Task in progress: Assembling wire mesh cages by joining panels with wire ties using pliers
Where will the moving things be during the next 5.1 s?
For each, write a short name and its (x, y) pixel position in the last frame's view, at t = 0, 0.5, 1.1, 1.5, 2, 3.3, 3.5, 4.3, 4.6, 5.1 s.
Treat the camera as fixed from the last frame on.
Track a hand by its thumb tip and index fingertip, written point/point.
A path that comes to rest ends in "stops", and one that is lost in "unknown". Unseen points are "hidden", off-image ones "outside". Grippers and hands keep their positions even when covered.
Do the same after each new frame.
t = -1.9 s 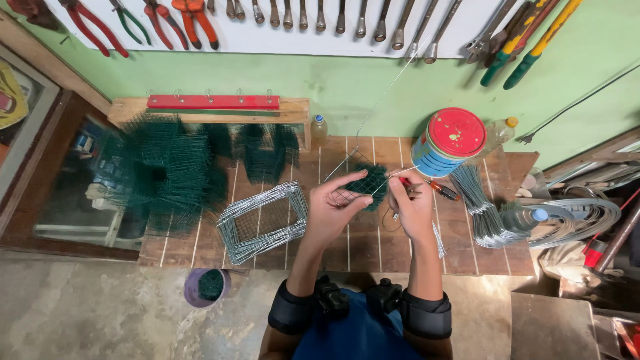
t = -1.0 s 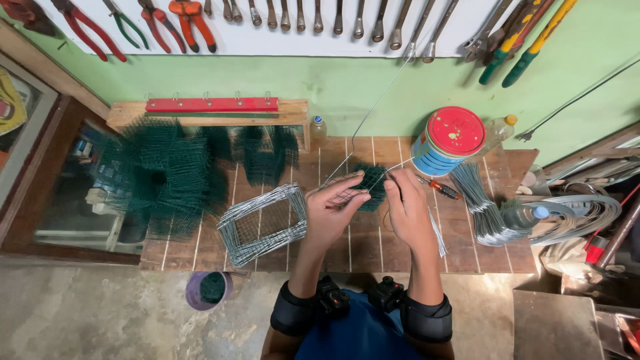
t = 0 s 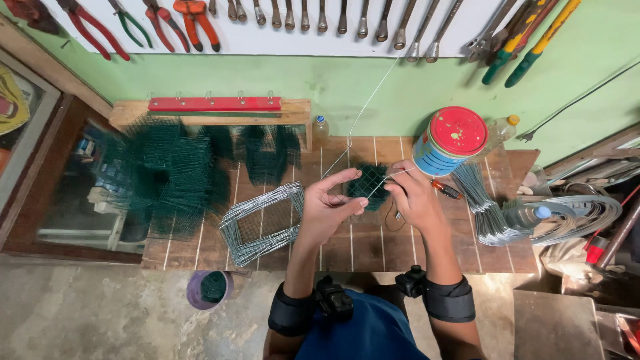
small wire mesh panel with bent silver wire frame: (358, 177) (362, 185) (364, 174) (364, 176) (355, 177) (363, 186) (367, 186) (364, 180) (365, 185) (381, 174)
pliers with red and black handles: (398, 188) (405, 171) (379, 191) (378, 191) (384, 191) (410, 183) (413, 181) (412, 196) (411, 191) (419, 191)
left hand: (362, 202)/(357, 172) (359, 204)/(358, 173) (353, 190)/(363, 182) (352, 194)/(367, 184) (361, 191)/(358, 170) (369, 210)/(366, 180) (372, 214)/(371, 184) (365, 206)/(359, 175) (375, 210)/(365, 174) (375, 210)/(369, 175)
right hand: (387, 185)/(390, 180) (384, 189)/(391, 174) (382, 179)/(375, 193) (383, 176)/(375, 192) (383, 180)/(384, 191) (392, 195)/(404, 186) (394, 201)/(407, 189) (396, 191)/(403, 185) (395, 182)/(388, 190) (418, 174)/(409, 185)

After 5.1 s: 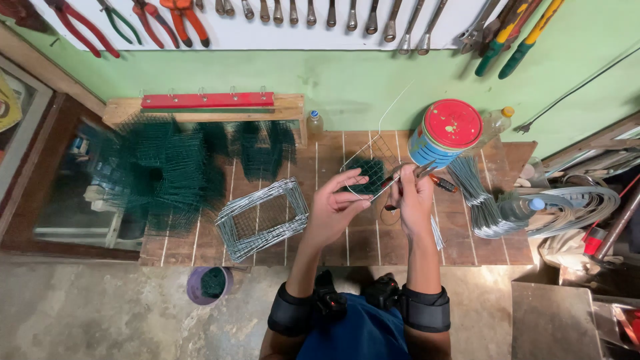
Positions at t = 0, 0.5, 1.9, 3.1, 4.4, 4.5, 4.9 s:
small wire mesh panel with bent silver wire frame: (370, 168) (380, 150) (380, 162) (376, 166) (389, 167) stops
pliers with red and black handles: (409, 183) (418, 173) (418, 172) (420, 179) (435, 172) stops
left hand: (365, 204)/(358, 169) (372, 181)/(368, 160) (376, 182)/(353, 172) (374, 188)/(367, 172) (382, 183)/(384, 176) (384, 183)/(385, 175) (389, 185)/(391, 180)
right hand: (408, 167)/(399, 178) (419, 155)/(406, 164) (412, 157)/(405, 168) (412, 165)/(405, 174) (416, 164)/(419, 153) (418, 163)/(422, 153) (424, 158)/(421, 150)

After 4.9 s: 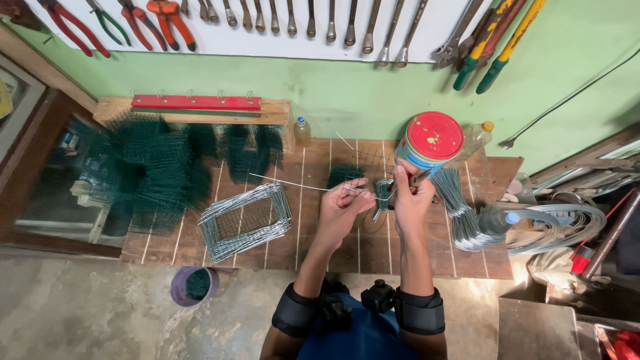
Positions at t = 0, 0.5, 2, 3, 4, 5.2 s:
small wire mesh panel with bent silver wire frame: (369, 175) (369, 177) (367, 182) (357, 165) (358, 162) (347, 155)
pliers with red and black handles: (411, 184) (411, 184) (409, 187) (395, 190) (394, 192) (382, 185)
left hand: (365, 194)/(368, 190) (364, 194)/(366, 183) (359, 198)/(360, 184) (353, 187)/(353, 175) (359, 183)/(358, 170) (345, 176)/(340, 158)
right hand: (398, 169)/(397, 161) (399, 170)/(394, 164) (399, 173)/(396, 162) (386, 204)/(374, 187) (379, 187)/(377, 189) (362, 179)/(366, 176)

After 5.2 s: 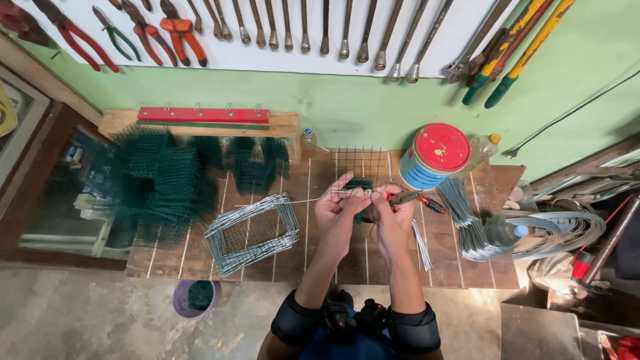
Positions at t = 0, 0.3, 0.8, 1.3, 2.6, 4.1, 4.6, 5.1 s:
small wire mesh panel with bent silver wire frame: (360, 171) (342, 165) (335, 165) (341, 168) (334, 171) (329, 175) (339, 188) (348, 191)
pliers with red and black handles: (395, 201) (380, 200) (373, 198) (380, 199) (364, 197) (359, 202) (356, 226) (359, 226)
left hand: (359, 192)/(353, 173) (343, 186)/(339, 169) (344, 191)/(336, 170) (350, 190)/(341, 171) (345, 194)/(336, 177) (340, 195)/(331, 182) (349, 197)/(344, 194) (353, 199)/(349, 195)
right hand: (375, 194)/(379, 191) (362, 192)/(365, 187) (358, 189)/(356, 189) (362, 190)/(362, 189) (359, 196)/(359, 195) (362, 199)/(358, 211) (366, 201)/(352, 224) (369, 200)/(357, 226)

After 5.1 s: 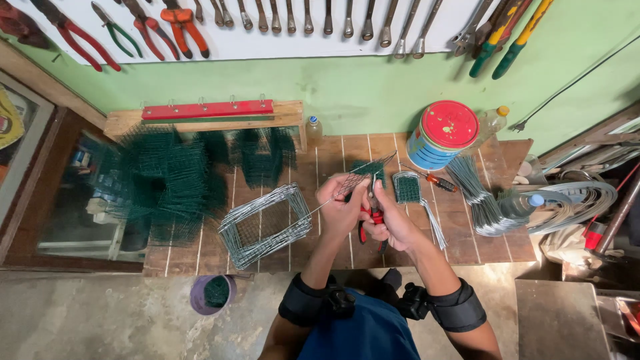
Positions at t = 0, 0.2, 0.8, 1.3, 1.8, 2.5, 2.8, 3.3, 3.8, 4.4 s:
small wire mesh panel with bent silver wire frame: (360, 174) (359, 173) (353, 169) (344, 167) (339, 164) (338, 165) (340, 163) (339, 165) (343, 164) (371, 170)
pliers with red and black handles: (373, 209) (373, 209) (368, 208) (364, 209) (366, 189) (366, 189) (365, 188) (365, 191) (382, 190) (419, 178)
left hand: (365, 182)/(361, 178) (365, 182)/(360, 179) (360, 182)/(353, 177) (355, 184)/(345, 178) (349, 185)/(335, 173) (347, 183)/(333, 167) (348, 185)/(332, 169) (348, 186)/(333, 169) (350, 186)/(339, 168) (363, 193)/(351, 165)
right hand: (381, 182)/(370, 209) (380, 183)/(368, 210) (373, 188)/(365, 207) (370, 188)/(364, 212) (363, 191)/(369, 196) (365, 192)/(370, 196) (364, 190)/(369, 199) (364, 194)/(366, 192) (366, 197)/(374, 185) (405, 166)/(401, 166)

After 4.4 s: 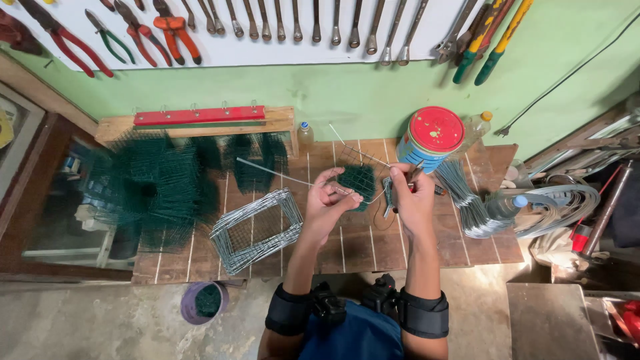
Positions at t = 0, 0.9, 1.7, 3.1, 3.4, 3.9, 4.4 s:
small wire mesh panel with bent silver wire frame: (362, 174) (345, 166) (350, 164) (355, 161) (358, 160) (356, 160) (335, 153)
pliers with red and black handles: (408, 182) (388, 190) (385, 194) (391, 190) (393, 191) (389, 189) (359, 199)
left hand: (354, 197)/(342, 169) (350, 191)/(351, 178) (355, 192)/(346, 179) (356, 187)/(346, 188) (360, 188)/(357, 184) (357, 185)/(348, 183) (348, 178)/(337, 183)
right hand: (394, 170)/(390, 170) (378, 200)/(369, 185) (374, 199)/(371, 189) (365, 192)/(372, 187) (369, 188)/(378, 178) (374, 183)/(372, 187) (363, 186)/(357, 202)

